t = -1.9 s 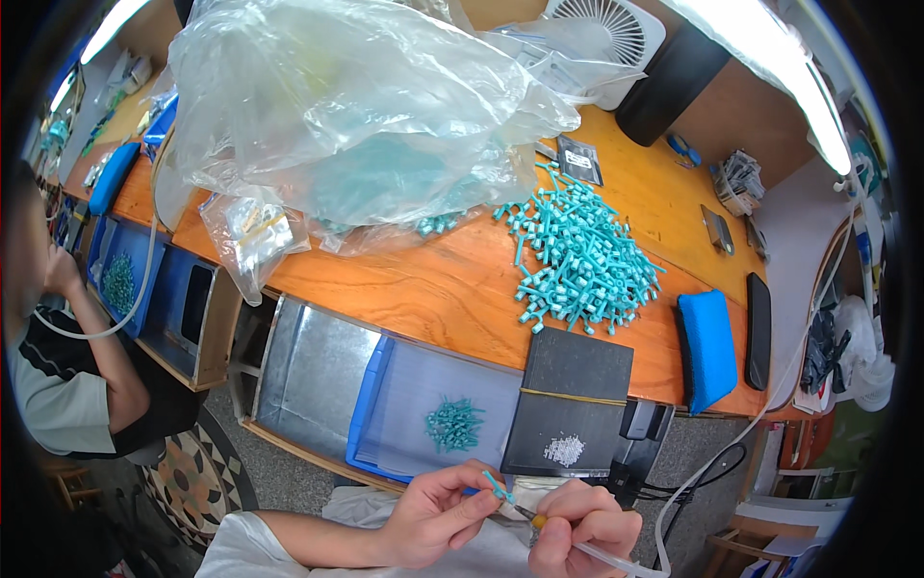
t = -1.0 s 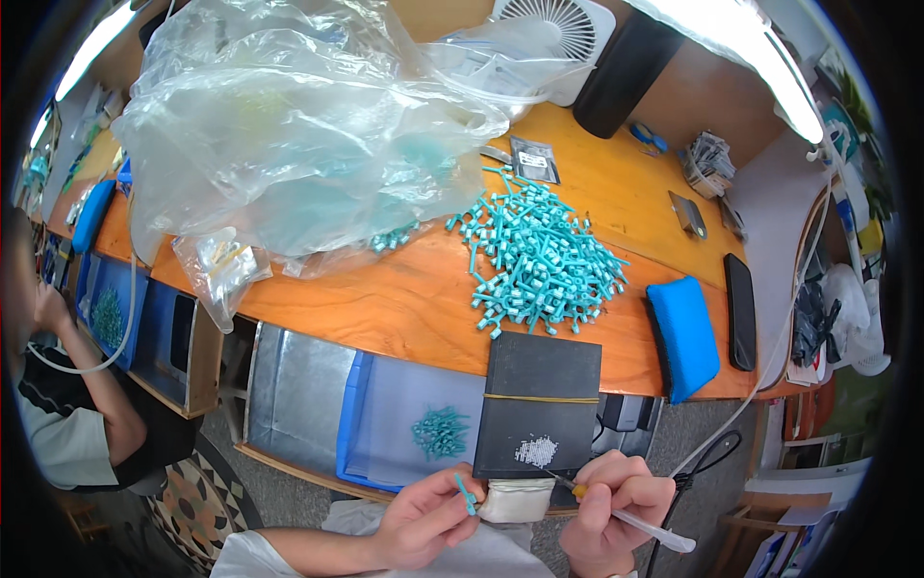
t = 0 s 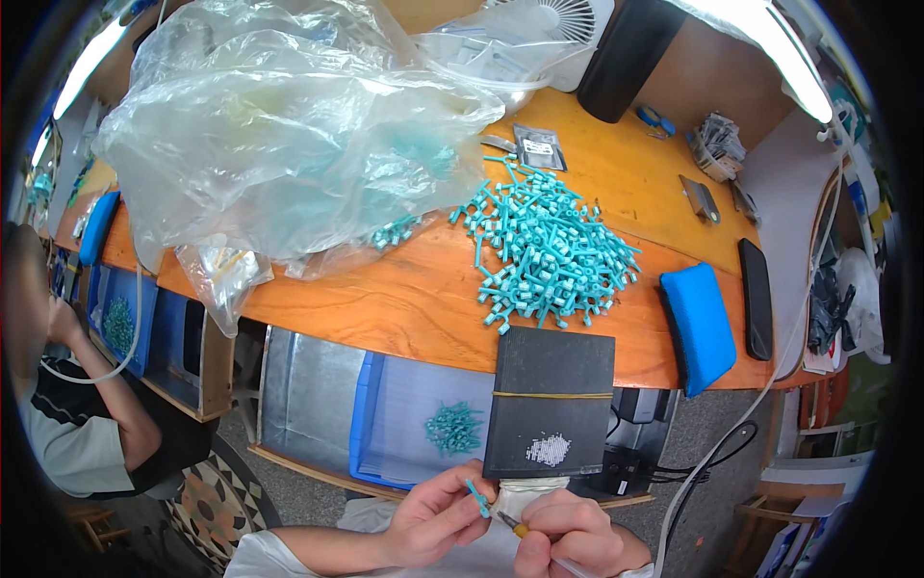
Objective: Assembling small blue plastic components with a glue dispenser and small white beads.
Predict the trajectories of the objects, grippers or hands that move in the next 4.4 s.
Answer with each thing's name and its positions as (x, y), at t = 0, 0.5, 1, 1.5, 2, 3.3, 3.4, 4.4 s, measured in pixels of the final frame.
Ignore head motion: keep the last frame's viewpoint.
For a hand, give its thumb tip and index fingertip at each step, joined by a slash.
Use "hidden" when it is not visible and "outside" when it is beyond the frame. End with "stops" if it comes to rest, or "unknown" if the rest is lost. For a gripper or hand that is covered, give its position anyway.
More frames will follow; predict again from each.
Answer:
yellow needle dispenser with clear hose: (521, 530) (514, 528) (588, 491) (587, 490) (585, 493) (579, 491) (580, 491) (522, 533)
right hand: (525, 537)/(555, 554) (523, 534)/(551, 553) (604, 489)/(622, 516) (598, 488)/(622, 507) (602, 488)/(619, 517) (593, 488)/(616, 517) (593, 488)/(616, 517) (528, 543)/(557, 557)

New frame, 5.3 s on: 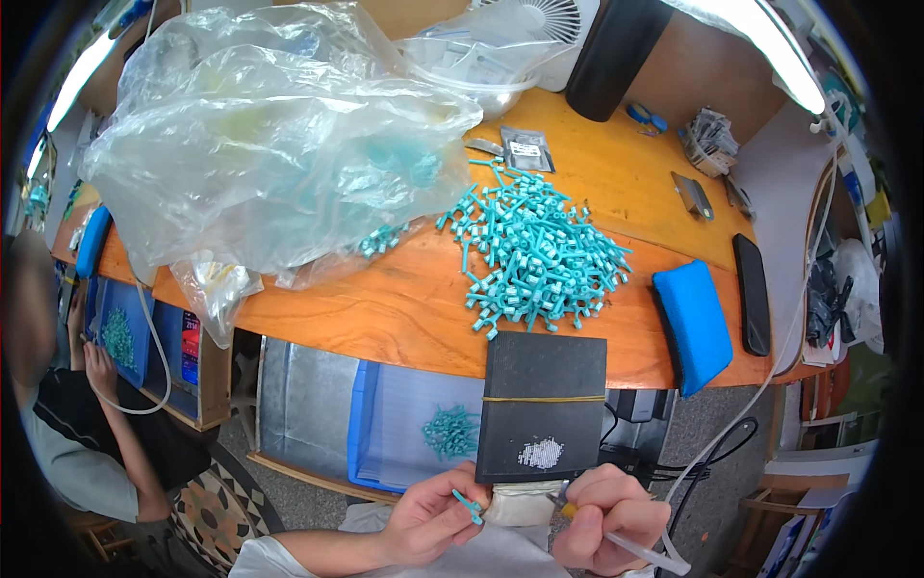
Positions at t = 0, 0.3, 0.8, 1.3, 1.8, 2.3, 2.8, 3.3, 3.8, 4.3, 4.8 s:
yellow needle dispenser with clear hose: (569, 510) (574, 497) (577, 495) (578, 494) (580, 494) (579, 492) (584, 489) (536, 534) (505, 537) (497, 535) (576, 493)
right hand: (579, 510)/(600, 533) (586, 498)/(608, 518) (587, 494)/(610, 516) (593, 489)/(611, 515) (597, 488)/(616, 513) (595, 488)/(616, 513) (604, 479)/(623, 512) (549, 536)/(582, 552) (519, 543)/(544, 559) (516, 546)/(543, 560) (591, 487)/(614, 513)

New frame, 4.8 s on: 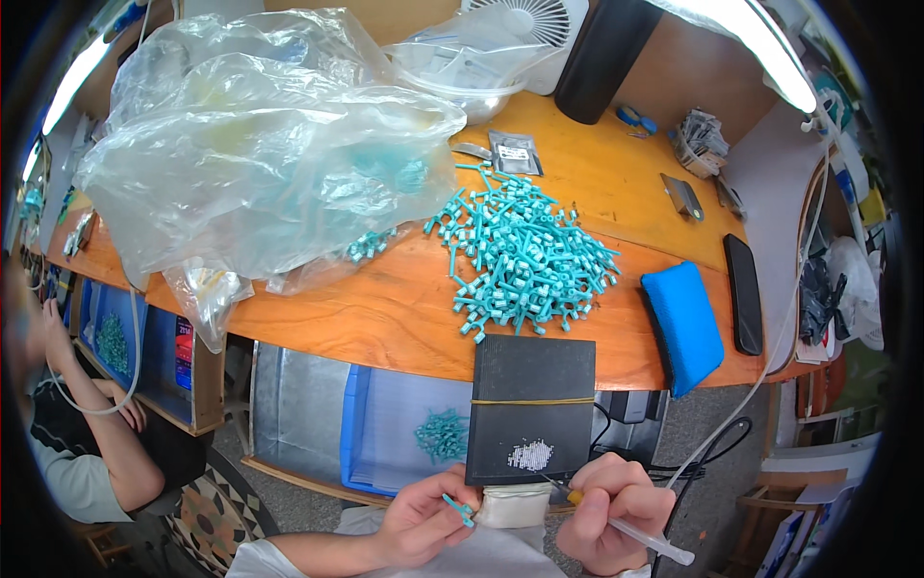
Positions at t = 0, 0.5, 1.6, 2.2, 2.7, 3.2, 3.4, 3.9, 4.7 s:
small teal branched plastic piece: (462, 510) (467, 509) (469, 513) (458, 510) (464, 511) (465, 513) (467, 515) (467, 514) (476, 541)
yellow needle dispenser with clear hose: (575, 497) (560, 517) (550, 529) (566, 495) (512, 544) (507, 544) (508, 546) (513, 544) (510, 565)
left hand: (458, 514)/(471, 509) (461, 513)/(476, 507) (464, 513)/(479, 509) (457, 513)/(472, 507) (459, 513)/(475, 508) (459, 514)/(475, 509) (462, 515)/(475, 509) (462, 515)/(473, 509) (464, 548)/(468, 535)
right hand: (590, 491)/(613, 517) (568, 517)/(596, 538) (556, 530)/(585, 551) (573, 498)/(607, 502) (521, 552)/(550, 562) (517, 551)/(546, 562) (517, 552)/(547, 564) (525, 551)/(553, 564) (492, 552)/(490, 535)

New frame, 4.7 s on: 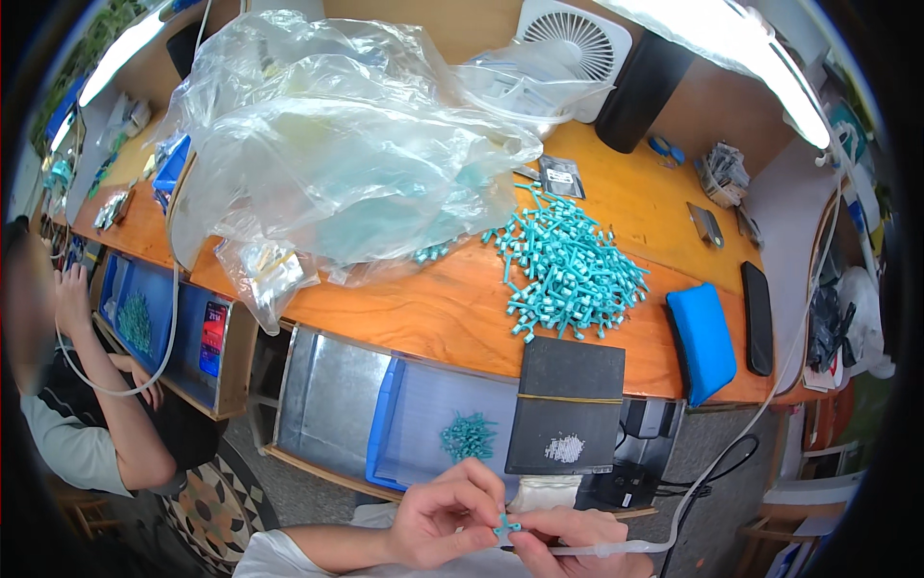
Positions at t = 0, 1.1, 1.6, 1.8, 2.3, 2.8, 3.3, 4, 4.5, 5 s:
small teal branched plastic piece: (505, 529) (467, 506) (499, 487) (501, 487) (509, 491) stops
yellow needle dispenser with clear hose: (537, 551) (529, 561) (601, 452) (594, 455) (590, 496) (546, 516) (546, 514) (576, 458) (580, 512) (547, 515)
left hand: (491, 537)/(497, 524) (471, 520)/(475, 509) (488, 498)/(496, 497) (488, 499)/(500, 496) (494, 499)/(506, 497) stops
right hand: (521, 538)/(521, 521) (541, 549)/(536, 544) (611, 451)/(638, 453) (602, 455)/(630, 456) (599, 485)/(630, 485) (549, 523)/(577, 526) (548, 521)/(573, 526) (583, 465)/(613, 465) (584, 512)/(619, 509) (558, 516)/(593, 516)

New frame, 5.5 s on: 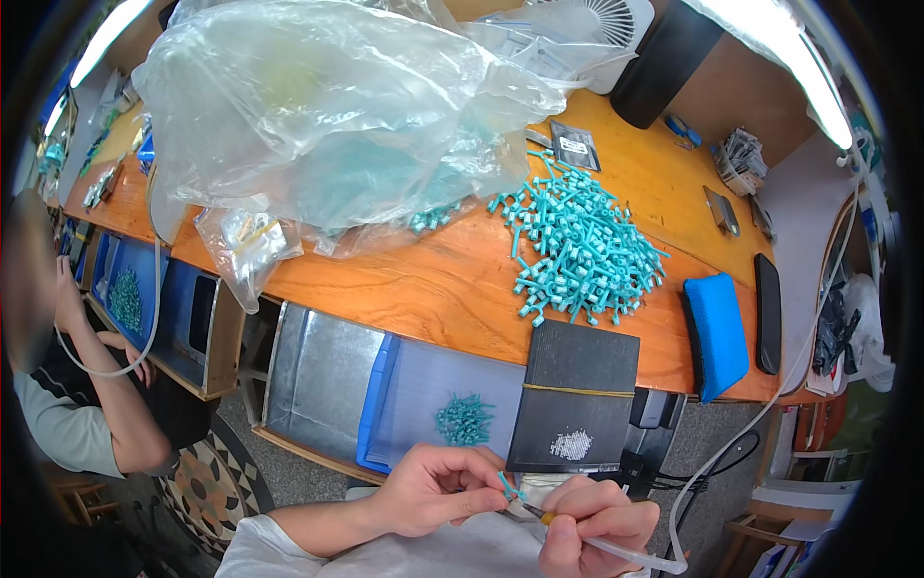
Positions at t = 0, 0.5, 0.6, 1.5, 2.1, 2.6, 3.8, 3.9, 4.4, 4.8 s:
yellow needle dispenser with clear hose: (550, 518) (550, 520) (550, 520) (550, 520) (553, 515) (550, 515) (601, 458) (600, 461) (553, 516) (550, 515)

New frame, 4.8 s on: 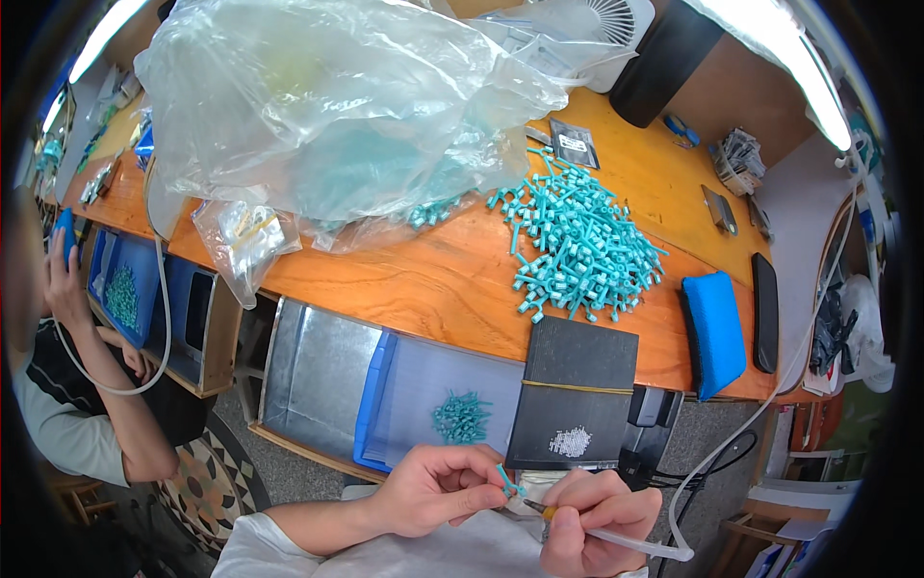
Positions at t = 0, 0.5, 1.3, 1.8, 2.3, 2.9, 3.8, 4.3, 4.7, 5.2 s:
yellow needle dispenser with clear hose: (550, 513) (593, 475) (585, 480) (582, 516) (552, 518) (548, 515) (585, 474) (553, 514) stops
right hand: (556, 519)/(593, 519) (608, 470)/(637, 476) (597, 479)/(631, 483) (590, 522)/(630, 521) (562, 526)/(590, 527) (552, 520)/(586, 523) (594, 476)/(626, 479) (560, 518)/(596, 521) stops

